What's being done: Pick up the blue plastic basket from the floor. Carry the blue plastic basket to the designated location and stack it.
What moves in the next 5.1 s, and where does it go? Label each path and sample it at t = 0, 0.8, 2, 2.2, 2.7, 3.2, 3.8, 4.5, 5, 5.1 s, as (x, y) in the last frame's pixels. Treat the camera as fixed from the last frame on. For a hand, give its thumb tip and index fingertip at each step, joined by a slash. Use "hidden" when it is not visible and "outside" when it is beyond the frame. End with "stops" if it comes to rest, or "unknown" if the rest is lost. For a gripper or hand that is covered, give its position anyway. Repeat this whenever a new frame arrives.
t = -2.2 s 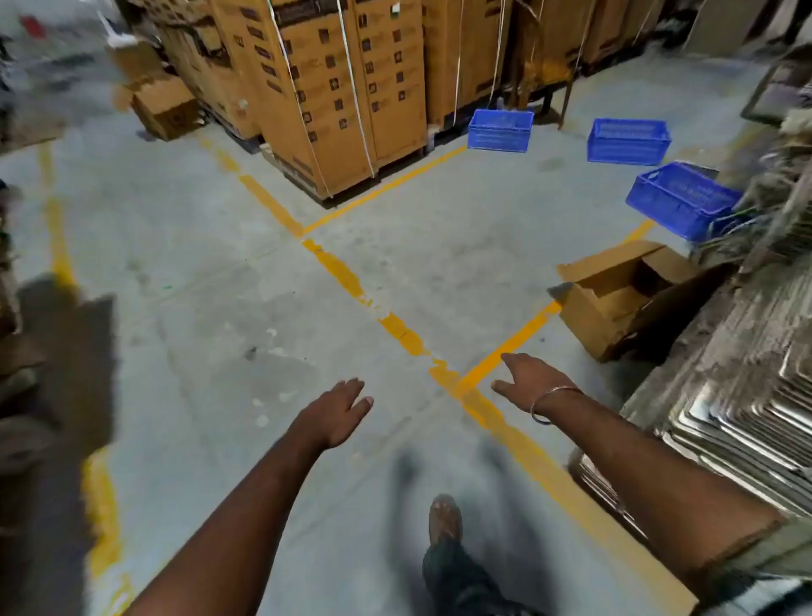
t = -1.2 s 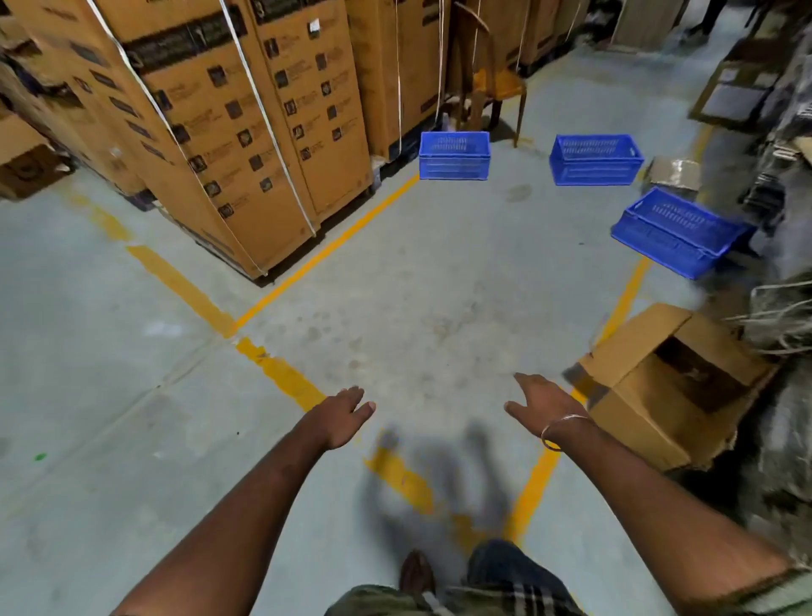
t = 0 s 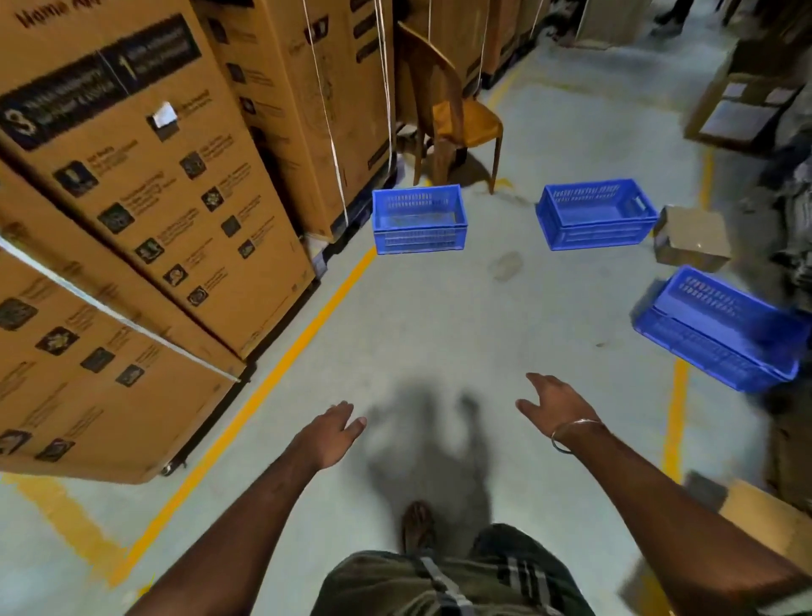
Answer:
blue plastic basket: (419, 218) (419, 218) (420, 214) (419, 218) (441, 219) (479, 173) (537, 182) (598, 385) outside outside
left hand: (363, 418)/(349, 402) (375, 206)/(368, 210) (389, 222)/(379, 225) (386, 225)/(376, 227) (391, 207)/(386, 207) (420, 151)/(417, 153) (496, 120)/(493, 119) (614, 267)/(617, 265) (757, 487)/(762, 487) outside
right hand: (519, 402)/(532, 375) (474, 215)/(481, 209) (459, 221)/(468, 212) (462, 223)/(469, 220) (494, 200)/(497, 201) (534, 172)/(540, 171) (518, 221)/(531, 229) (472, 440)/(477, 464) outside outside

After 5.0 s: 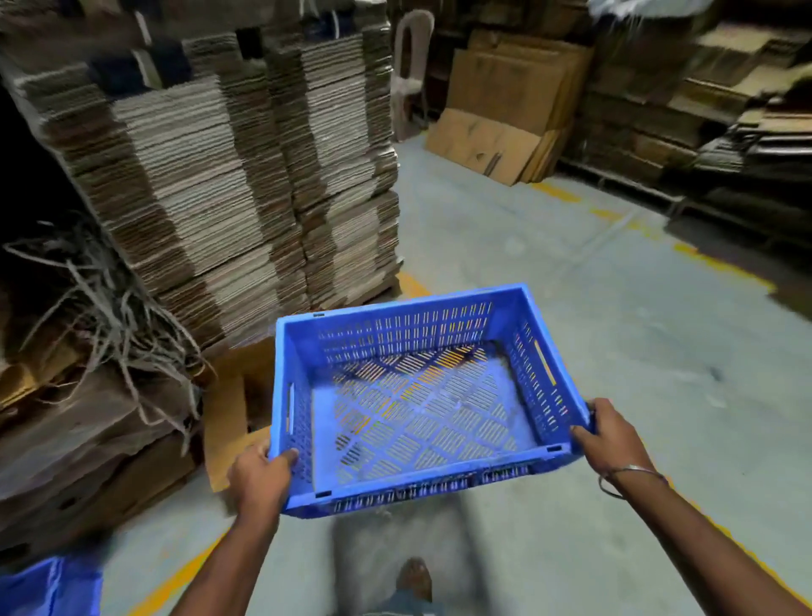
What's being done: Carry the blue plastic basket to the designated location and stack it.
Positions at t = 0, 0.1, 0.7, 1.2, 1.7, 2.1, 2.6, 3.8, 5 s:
blue plastic basket: (425, 404) (435, 358) (521, 227) (521, 157) (515, 109) (502, 81) (452, 69) (366, 58) (330, 110)
left hand: (298, 452)/(288, 452) (316, 402)/(309, 399) (429, 244)/(423, 242) (451, 178)/(445, 181) (456, 126)/(453, 126) (453, 101)/(452, 101) (418, 89)/(417, 90) (358, 71)/(357, 78) (359, 121)/(358, 119)
right hand: (576, 432)/(581, 413) (581, 399)/(588, 383) (626, 267)/(628, 262) (601, 181)/(604, 178) (579, 129)/(581, 129) (555, 93)/(557, 94) (497, 72)/(499, 74) (389, 49)/(391, 55) (330, 100)/(328, 101)

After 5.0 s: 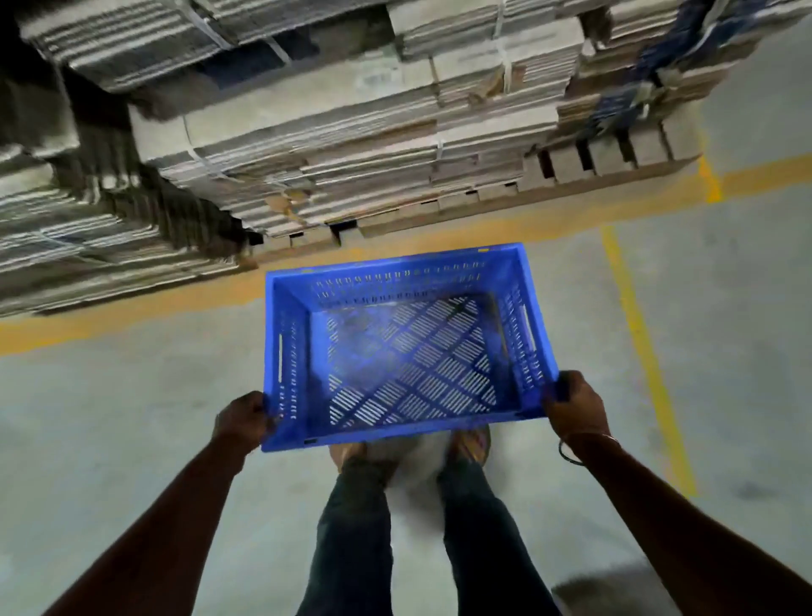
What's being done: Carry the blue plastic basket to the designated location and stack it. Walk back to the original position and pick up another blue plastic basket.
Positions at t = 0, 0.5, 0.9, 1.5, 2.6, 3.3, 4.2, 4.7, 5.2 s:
blue plastic basket: (406, 349) (397, 327) (400, 306) (403, 306) (410, 289) (410, 289) (410, 289) (410, 289) hidden
left hand: (278, 419)/(264, 419) (306, 372)/(298, 373) (314, 352)/(309, 351) (320, 355)/(313, 353) (345, 412)/(332, 374) (365, 400)/(367, 298) outside outside outside
right hand: (546, 396)/(556, 387) (494, 358)/(500, 344) (480, 342)/(492, 325) (479, 343)/(488, 327) (516, 385)/(537, 338) (653, 431)/(676, 356) outside outside outside

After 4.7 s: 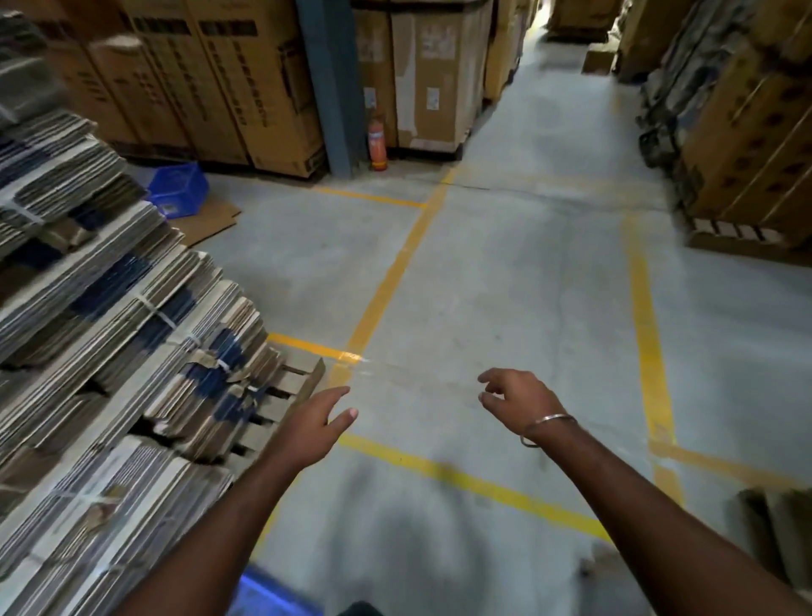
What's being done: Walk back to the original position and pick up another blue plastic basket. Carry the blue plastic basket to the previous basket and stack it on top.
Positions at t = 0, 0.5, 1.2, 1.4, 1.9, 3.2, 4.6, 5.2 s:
blue plastic basket: (178, 191) (178, 191) (178, 191) (178, 191) (178, 191) (178, 191) (174, 190) (176, 214)
left hand: (354, 410)/(349, 387) (324, 317)/(317, 311) (304, 207)/(295, 215) (293, 196)/(284, 202) (245, 172)/(237, 182) (154, 133)/(151, 144) (178, 192)/(178, 200) (166, 221)/(159, 226)
right hand: (482, 396)/(481, 385) (416, 300)/(415, 295) (366, 194)/(364, 195) (342, 171)/(341, 176) (284, 141)/(281, 142) (185, 108)/(185, 112) (196, 179)/(196, 181) (198, 187)/(200, 183)

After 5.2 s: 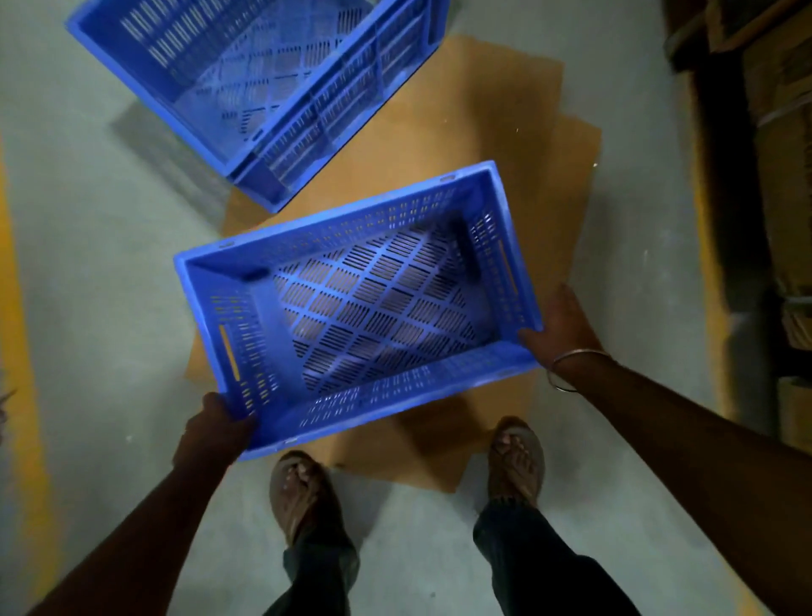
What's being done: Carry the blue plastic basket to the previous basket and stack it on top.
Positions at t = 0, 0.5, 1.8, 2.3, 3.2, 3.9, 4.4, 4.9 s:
blue plastic basket: (365, 311) (374, 333) hidden hidden hidden hidden hidden hidden
left hand: (255, 420)/(224, 413) (203, 412)/(182, 406) unknown
right hand: (517, 335)/(555, 290) (567, 356)/(552, 315) unknown

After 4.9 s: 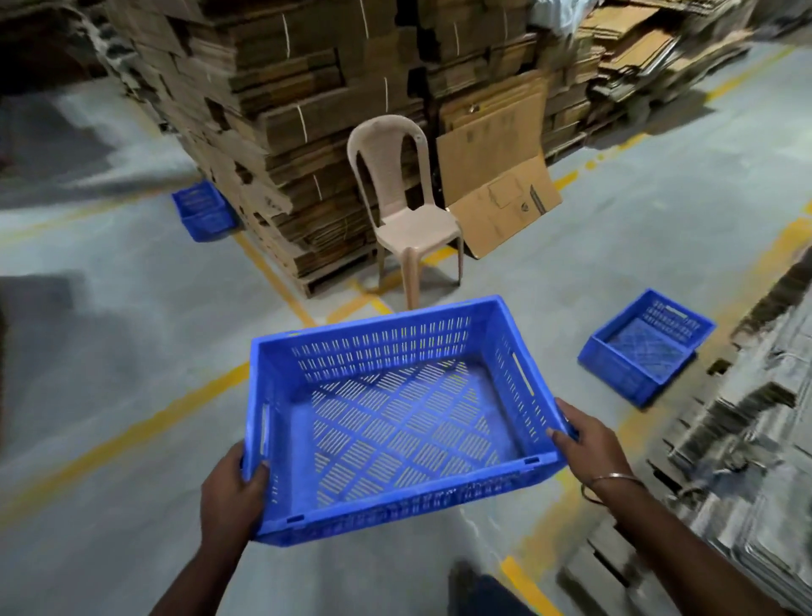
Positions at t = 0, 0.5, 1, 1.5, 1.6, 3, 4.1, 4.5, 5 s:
blue plastic basket: (400, 422) (441, 264) (468, 190) (524, 154) (539, 147) (696, 143) (690, 219) (687, 272) (686, 301)
left hand: (264, 467)/(258, 449) (346, 273)/(341, 267) (395, 186)/(394, 185) (462, 141)/(461, 141) (479, 134)/(478, 134) (673, 117)/(669, 115) (708, 193)/(711, 194) (695, 243)/(701, 242) (694, 271)/(698, 269)
right hand: (554, 437)/(553, 404) (548, 290)/(552, 271) (549, 216)/(558, 204) (587, 189)/(598, 181) (602, 182)/(613, 176) (690, 184)/(697, 190) (639, 233)/(640, 235) (627, 280)/(629, 285) (625, 307)/(628, 313)

